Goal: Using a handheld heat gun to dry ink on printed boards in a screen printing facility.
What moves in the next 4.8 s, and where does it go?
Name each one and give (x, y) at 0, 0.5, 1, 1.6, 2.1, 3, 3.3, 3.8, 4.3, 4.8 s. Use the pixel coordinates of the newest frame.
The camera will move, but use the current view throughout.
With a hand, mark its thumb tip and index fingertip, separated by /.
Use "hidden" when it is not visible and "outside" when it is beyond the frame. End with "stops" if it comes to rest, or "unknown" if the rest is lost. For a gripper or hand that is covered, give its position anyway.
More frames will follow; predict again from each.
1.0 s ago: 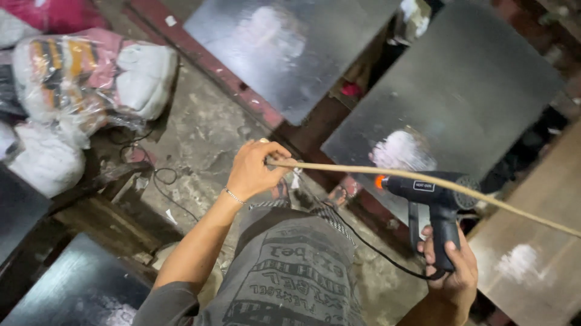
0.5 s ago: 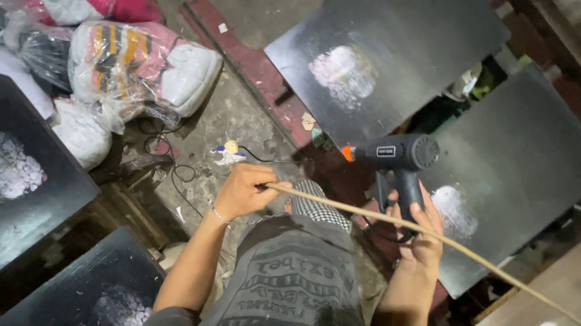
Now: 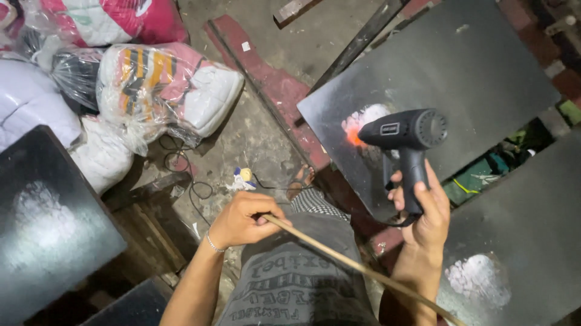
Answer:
black heat gun with orange nozzle: (407, 134) (379, 63) (436, 114) (471, 145) (430, 64) (492, 131) (496, 123) (451, 44) (487, 82) (519, 93)
long thin curved wooden stick: (368, 272) (403, 186) (407, 143) (416, 121) (410, 124) (443, 135) (439, 142) (428, 140) (438, 142) (443, 159)
left hand: (289, 223)/(283, 224) (286, 150)/(287, 149) (290, 109)/(288, 110) (290, 91)/(297, 98) (293, 97)/(299, 101) (313, 110)/(318, 114) (312, 111)/(317, 115) (304, 113)/(310, 117) (309, 115)/(315, 120) (315, 122)/(326, 130)
right hand: (421, 185)/(421, 156) (388, 109)/(394, 87) (424, 152)/(438, 143) (449, 173)/(461, 170) (420, 100)/(434, 93) (477, 162)/(492, 157) (479, 156)/(496, 152) (442, 81)/(457, 71) (476, 116)/(492, 109) (499, 117)/(520, 111)

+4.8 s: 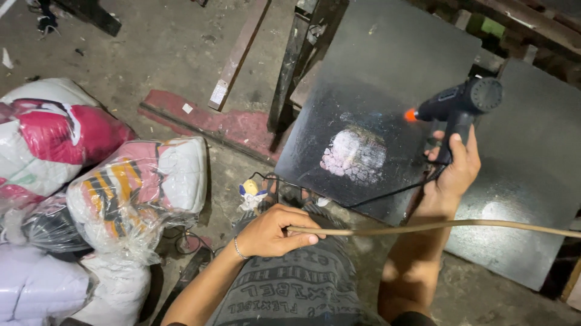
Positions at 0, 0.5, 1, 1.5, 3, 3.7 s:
black heat gun with orange nozzle: (458, 105) (389, 66) (464, 121) (443, 207) (446, 260) (395, 244)
long thin curved wooden stick: (436, 225) (442, 222) (455, 220) (466, 169) (559, 187) (475, 242)
left hand: (317, 239)/(327, 234) (326, 239)/(332, 237) (326, 241)/(330, 240) (306, 203)/(310, 206) (338, 220)/(353, 221) (321, 270)/(332, 266)
right hand: (453, 135)/(465, 116) (399, 105)/(406, 83) (460, 155)/(472, 140) (435, 250)/(449, 235) (432, 314)/(427, 286) (381, 280)/(382, 267)

